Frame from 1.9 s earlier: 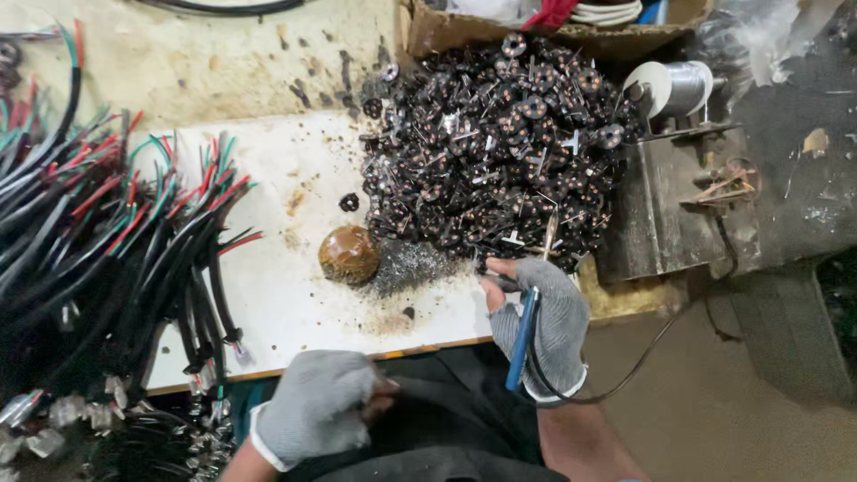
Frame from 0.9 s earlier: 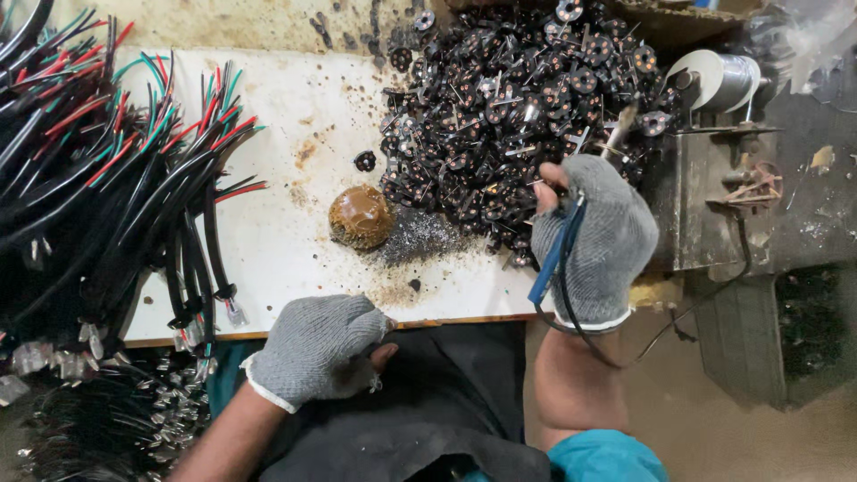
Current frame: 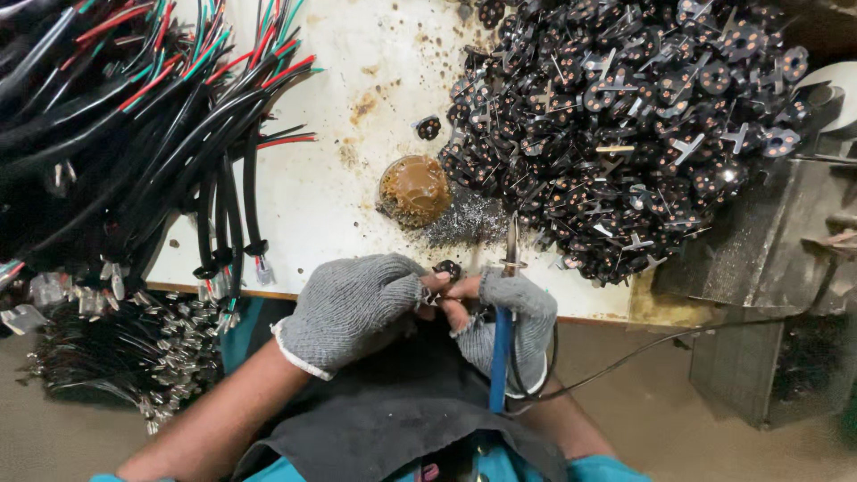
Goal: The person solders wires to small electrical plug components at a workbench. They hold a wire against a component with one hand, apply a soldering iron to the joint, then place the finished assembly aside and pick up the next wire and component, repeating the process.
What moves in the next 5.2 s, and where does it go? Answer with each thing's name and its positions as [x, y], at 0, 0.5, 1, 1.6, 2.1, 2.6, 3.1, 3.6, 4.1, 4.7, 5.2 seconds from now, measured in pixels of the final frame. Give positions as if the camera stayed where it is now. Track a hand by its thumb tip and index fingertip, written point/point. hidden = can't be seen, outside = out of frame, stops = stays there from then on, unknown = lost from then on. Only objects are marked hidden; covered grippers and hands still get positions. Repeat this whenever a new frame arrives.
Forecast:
blue-handled soldering iron: [505, 313] [500, 338] [508, 299] [478, 298] [468, 296] [549, 342] [521, 346] [527, 344] [533, 341] [524, 329] [490, 297]
small round black plug component: [447, 270] [446, 271] [446, 271] [423, 280] stops
black cable with colored wires and clear connector: [230, 208] [230, 208] [230, 208] hidden hidden [360, 360] [388, 334] [408, 337] [383, 329] [397, 314] [336, 217]
left hand: [415, 313]/[437, 284] [409, 315]/[410, 296] [409, 310]/[416, 295] [321, 232]/[309, 233] [246, 232]/[218, 163] [345, 381]/[373, 357] [429, 341]/[422, 322] [429, 352]/[428, 340] [421, 342]/[426, 288] [423, 326]/[413, 312] [388, 212]/[368, 208]
right hand: [444, 299]/[453, 294] [454, 325]/[445, 307] [455, 268]/[484, 262] [429, 280]/[455, 278] [422, 278]/[443, 276] [464, 327]/[468, 311] [450, 328]/[450, 317] [450, 331]/[477, 316] [454, 337]/[490, 309] [447, 317]/[469, 307] [442, 274]/[459, 273]

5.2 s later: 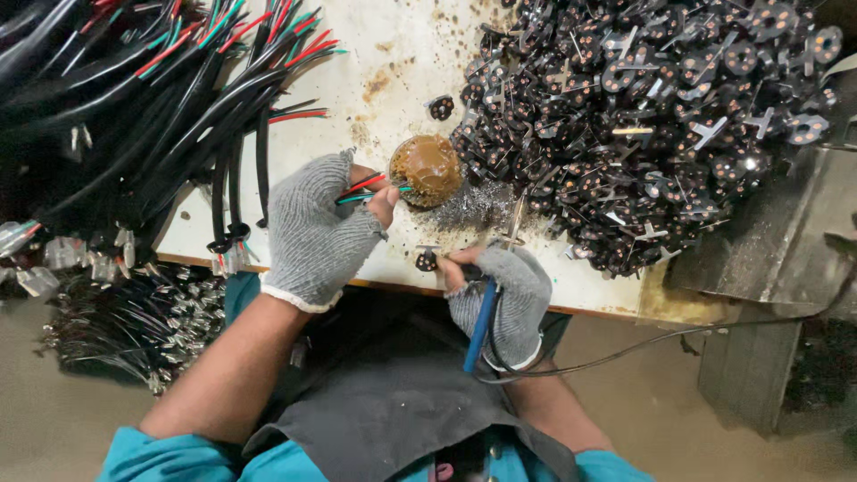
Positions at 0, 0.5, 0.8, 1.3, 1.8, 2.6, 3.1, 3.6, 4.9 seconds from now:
blue-handled soldering iron: [491, 285] [469, 291] [489, 296] [487, 327] [482, 340] [478, 343] [486, 347] [485, 346] [506, 303]
black cable with colored wires and clear connector: [341, 197] [344, 211] [394, 271] [398, 268] [402, 269] [410, 269] stops
left hand: [393, 194]/[373, 190] [394, 210]/[373, 209] [409, 282]/[402, 267] [410, 274]/[403, 265] [413, 276]/[401, 264] [420, 282]/[409, 257] [419, 275]/[408, 255] [419, 287]/[412, 258] [417, 274]/[405, 257]
right hand: [444, 260]/[462, 259] [416, 275]/[451, 269] [430, 293]/[455, 260] [450, 331]/[468, 287] [449, 317]/[455, 295] [454, 326]/[457, 302] [458, 338]/[462, 308] [461, 327]/[461, 305] [462, 294]/[473, 274]

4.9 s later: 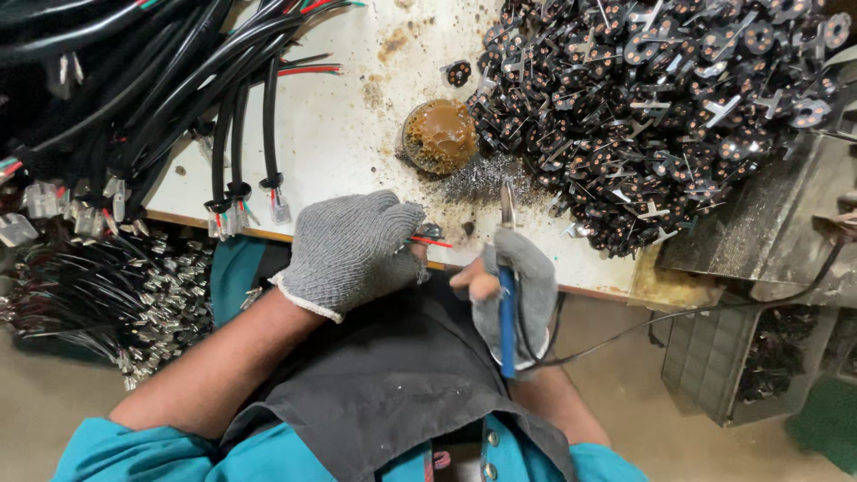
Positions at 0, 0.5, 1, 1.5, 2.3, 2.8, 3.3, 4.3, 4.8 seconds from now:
blue-handled soldering iron: [506, 278] [497, 258] [502, 260] [501, 270] [515, 277] [524, 258] [520, 262] [477, 277] [475, 253]
small round black plug component: [430, 232] [434, 235] hidden hidden [415, 201] [379, 74] [389, 91] [447, 261] [425, 228]
black cable with colored wires and clear connector: [411, 240] [411, 241] [404, 246] [416, 252] [400, 259] [359, 134] [365, 147] [403, 296] [394, 233]
left hand: [417, 247]/[406, 229] [422, 249]/[408, 234] [420, 263]/[413, 235] [407, 273]/[401, 253] [428, 274]/[418, 261] [398, 146]/[377, 142] [403, 153]/[389, 150] [417, 310]/[412, 294] [409, 244]/[402, 228]
right hand: [464, 268]/[473, 250] [445, 242]/[481, 226] [434, 248]/[471, 234] [435, 244]/[440, 247] [446, 266]/[453, 263] [464, 237]/[522, 230] [461, 238]/[506, 232] [440, 259]/[441, 244] [424, 251]/[439, 219]

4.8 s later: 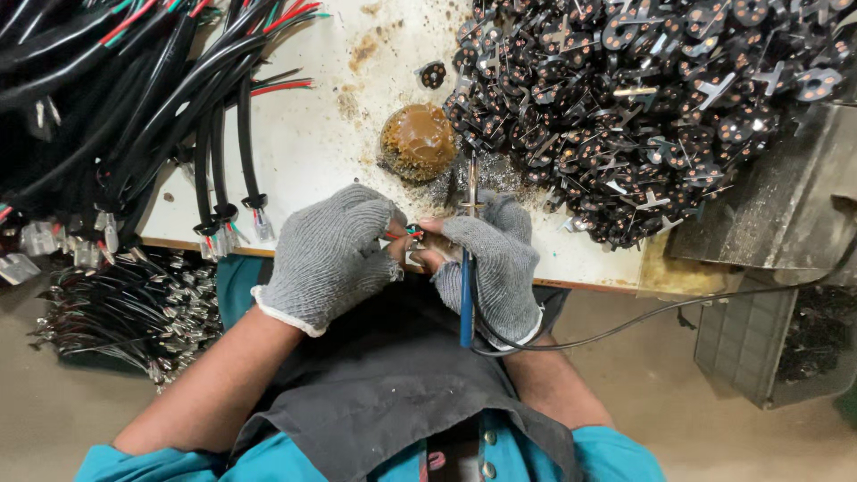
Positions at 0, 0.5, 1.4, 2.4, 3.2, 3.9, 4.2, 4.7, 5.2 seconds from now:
blue-handled soldering iron: [469, 254] [468, 255] [469, 314] [481, 316] [468, 317] [647, 237] [634, 201] [478, 240] [482, 260]
right hand: [418, 255]/[430, 223] [417, 256]/[425, 219] [445, 296]/[445, 273] [454, 300]/[456, 275] [446, 300]/[447, 278] [585, 194]/[653, 203] [581, 164]/[609, 175] [446, 220]/[462, 209] [447, 233]/[450, 227]

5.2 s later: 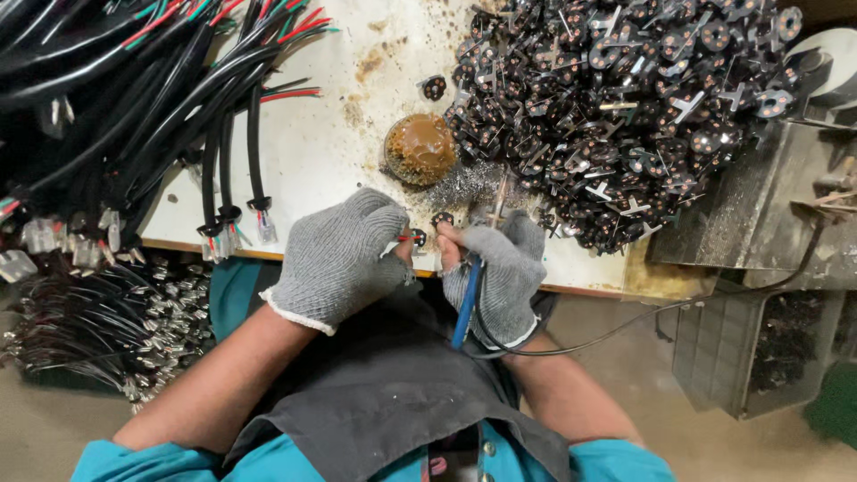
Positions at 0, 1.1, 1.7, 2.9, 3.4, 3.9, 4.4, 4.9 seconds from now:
blue-handled soldering iron: [478, 264] [475, 261] [488, 271] [495, 272] [505, 284] [503, 284] [506, 284] [513, 272]
small round black plug component: [443, 221] [432, 233] stops
black cable with colored wires and clear connector: [253, 127] [253, 127] [269, 168] [387, 270] [399, 279] [397, 285] [398, 283] [361, 238]
left hand: [406, 248]/[400, 230] [363, 249]/[355, 251] [272, 188]/[257, 165] [412, 280]/[403, 267] [413, 289]/[406, 270] [409, 302]/[412, 281] [416, 293]/[403, 278] [388, 236]/[376, 231]
right hand: [443, 239]/[447, 232] [429, 247]/[454, 224] [432, 258]/[457, 222] [432, 272]/[450, 261] [436, 294]/[444, 278] [435, 292]/[441, 286] [440, 287]/[451, 276] [453, 261]/[498, 250]

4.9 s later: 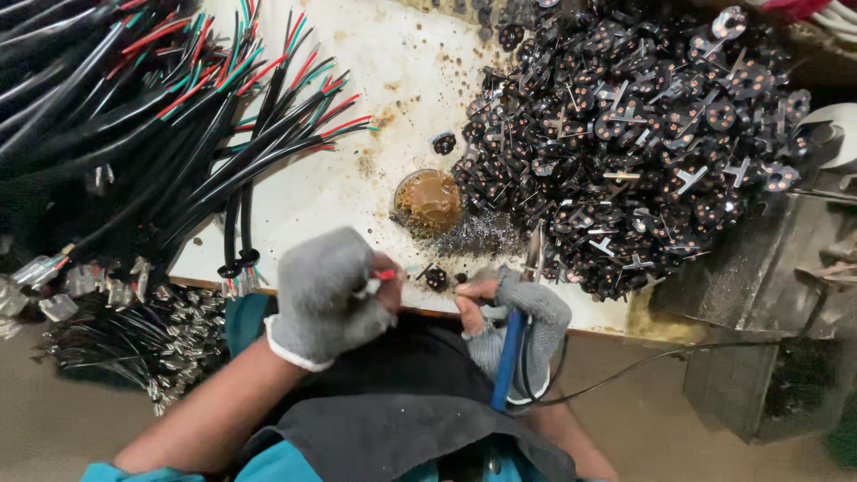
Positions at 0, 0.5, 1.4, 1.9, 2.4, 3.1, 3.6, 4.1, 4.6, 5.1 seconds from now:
blue-handled soldering iron: [517, 316] [493, 306] [481, 307] [475, 304] [472, 304] [508, 328] [483, 361] [480, 366] stops
black cable with colored wires and clear connector: [371, 281] [361, 214] [358, 207] [357, 200] [360, 202] [405, 291] [411, 295] stops
left hand: [398, 277]/[386, 273] [398, 222]/[377, 213] [395, 214]/[375, 208] [387, 207]/[377, 202] [392, 208]/[376, 205] [410, 307]/[399, 291] [413, 313]/[402, 292] stops
right hand: [459, 301]/[503, 294] [452, 281]/[462, 274] [441, 288]/[454, 270] [432, 282]/[449, 266] [430, 283]/[450, 268] [479, 341]/[479, 301] [461, 350]/[466, 340] [457, 352]/[454, 326] [462, 351]/[455, 332] [466, 358]/[457, 337]

